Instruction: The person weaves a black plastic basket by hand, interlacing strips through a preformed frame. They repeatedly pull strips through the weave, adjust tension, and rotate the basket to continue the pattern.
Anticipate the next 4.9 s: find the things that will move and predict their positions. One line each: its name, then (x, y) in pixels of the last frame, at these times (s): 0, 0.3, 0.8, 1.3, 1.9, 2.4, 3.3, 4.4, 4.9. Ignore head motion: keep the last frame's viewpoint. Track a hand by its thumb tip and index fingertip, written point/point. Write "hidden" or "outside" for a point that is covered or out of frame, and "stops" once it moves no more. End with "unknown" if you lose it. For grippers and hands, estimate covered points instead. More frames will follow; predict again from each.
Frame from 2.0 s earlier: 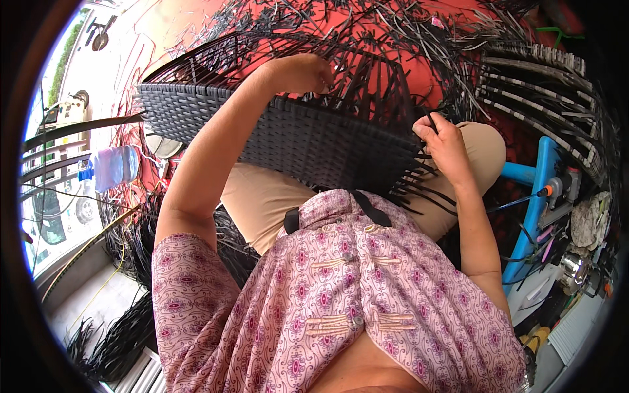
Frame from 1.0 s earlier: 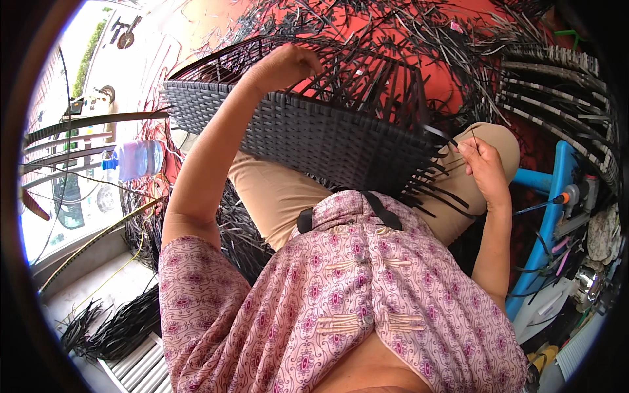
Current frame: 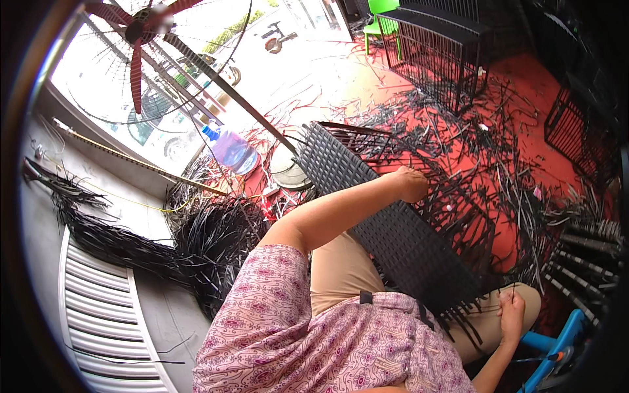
black plastic weaving strip: (447, 231) (450, 233) (431, 221) (431, 219) (427, 218) (424, 214) (420, 211) (415, 209) (413, 209)
black plastic weaving strip: (513, 292) (510, 290) (513, 296) (507, 293) (509, 297) (503, 290) (513, 288) (506, 285) (503, 284)
left hand: (418, 196)/(413, 196) (413, 194)/(412, 193) (395, 180)/(398, 180) (396, 177)/(391, 177) (380, 169)/(382, 169) (374, 160)/(378, 160) (361, 155)/(361, 155) (346, 145)/(343, 142) (346, 148)/(340, 139)
right hand: (505, 292)/(503, 300) (500, 291)/(498, 298) (504, 296)/(499, 304) (498, 291)/(493, 299) (502, 297)/(496, 305) (493, 287)/(489, 295) (502, 289)/(498, 297) (496, 287)/(494, 295) (492, 282)/(491, 292)

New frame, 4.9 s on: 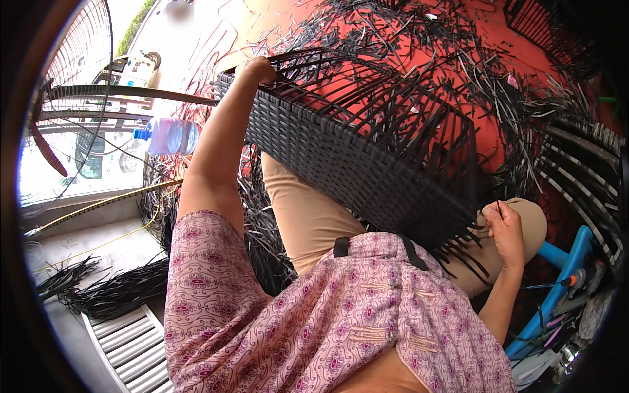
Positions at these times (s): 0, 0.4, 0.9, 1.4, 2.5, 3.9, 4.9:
black woven plastic basket: (364, 147) (357, 145) (359, 145) (353, 146) (349, 149) (369, 151) (411, 172)
black plastic weaving strip: (369, 132) (356, 129) (354, 129) (345, 129) (335, 128) (383, 137) hidden
left hand: (271, 84)/(262, 77) (260, 77)/(257, 76) (259, 81)/(253, 76) (249, 70)/(245, 71) (228, 65)/(224, 70) (368, 142)/(365, 120) (445, 179)/(448, 169)
right hand: (487, 208)/(487, 218) (495, 215)/(494, 226) (498, 214)/(497, 225) (493, 212)/(494, 223) (492, 214)/(491, 224) (488, 221)/(487, 210) (505, 210)/(498, 208)

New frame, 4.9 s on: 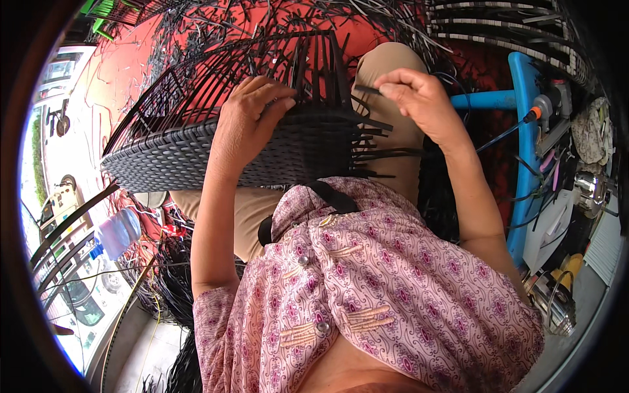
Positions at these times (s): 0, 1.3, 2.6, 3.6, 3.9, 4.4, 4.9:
black woven plastic basket: (251, 126) (260, 117) (248, 116) (241, 126) (237, 128) stops
black plastic weaving strip: (370, 90) (352, 90) (343, 88) (328, 94) (321, 96) (312, 99) (301, 99)
left hand: (289, 105)/(289, 94) (326, 85)/(331, 82) (303, 77)/(303, 71) (270, 96)/(285, 79) (268, 94)/(277, 83) (253, 97)/(256, 96) (231, 102)/(239, 95)
right hand: (386, 85)/(380, 89) (366, 87)/(357, 87) (372, 94)/(371, 95) (379, 92)/(387, 101) (378, 94)/(387, 102) (382, 87)/(388, 96) (380, 91)/(389, 104)

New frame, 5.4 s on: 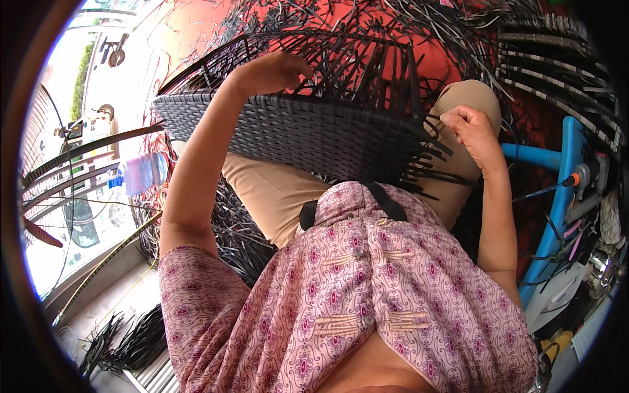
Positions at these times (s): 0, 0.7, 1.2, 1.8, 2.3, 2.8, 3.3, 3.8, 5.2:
black plastic weaving strip: (369, 101) (353, 100) (337, 96) (330, 89) (324, 92) (318, 92) (317, 91) (308, 91) (308, 94)
left hand: (292, 81)/(305, 78) (271, 79)/(281, 77) (258, 88)/(265, 84) (265, 84)/(260, 85) (246, 84)/(250, 77) (237, 86)/(237, 85) (233, 84)/(244, 75) (218, 85)/(226, 77) (218, 89)/(209, 89)
right hand: (443, 115)/(447, 126) (441, 113)/(442, 121) (449, 118)/(452, 128) (438, 113)/(439, 120) (433, 112)/(433, 119) (441, 116)/(440, 121) (432, 112)/(431, 118) (438, 112)/(439, 122) (438, 119)/(439, 125)

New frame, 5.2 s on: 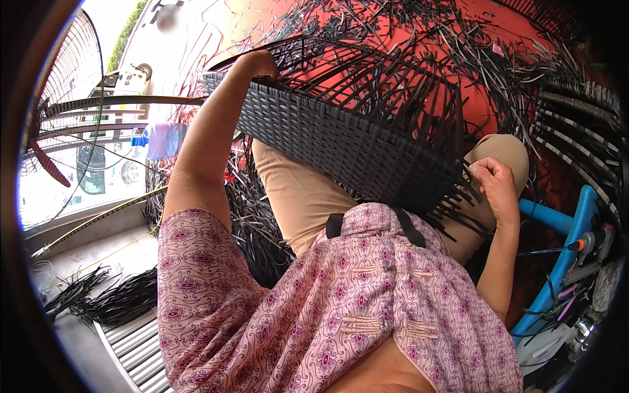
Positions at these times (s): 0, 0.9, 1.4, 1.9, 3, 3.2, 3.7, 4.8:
black plastic weaving strip: (364, 111) (357, 112) (359, 113) (347, 112) (337, 113) (338, 114) (336, 113) (331, 109)
left hand: (274, 80)/(265, 77) (261, 73)/(249, 72) (261, 78)/(251, 71) (242, 68)/(237, 71) (233, 68)/(231, 68) (234, 72)/(228, 70) (238, 68)/(230, 70) (218, 68)/(216, 66)
right hand: (475, 167)/(473, 172) (480, 174)/(482, 184) (475, 168)/(476, 178) stops

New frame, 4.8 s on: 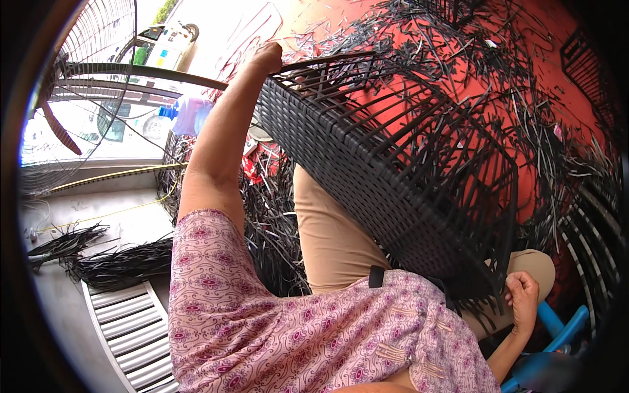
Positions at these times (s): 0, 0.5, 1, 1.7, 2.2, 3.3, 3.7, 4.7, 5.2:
black woven plastic basket: (393, 175) (396, 173) (395, 175) (397, 177) (392, 176) (424, 202) (364, 196) stops
black plastic weaving strip: (393, 164) (396, 164) (397, 166) (399, 165) (391, 164) (426, 190) (427, 190) hidden hidden
left hand: (274, 69)/(271, 65) (273, 71)/(273, 72) (278, 68)/(277, 65) (280, 64)/(279, 65) (271, 63)/(274, 56) (213, 63)/(220, 60) (218, 83)/(219, 80) (289, 284)/(288, 283) (283, 282)/(283, 282)
right hand: (511, 276)/(508, 282) (511, 277)/(508, 281) (509, 278)/(507, 281) (508, 282)/(505, 285) (510, 279)/(508, 284) (511, 291)/(507, 285) (547, 313)/(538, 305) (557, 272)/(552, 281) (536, 286)/(534, 290)

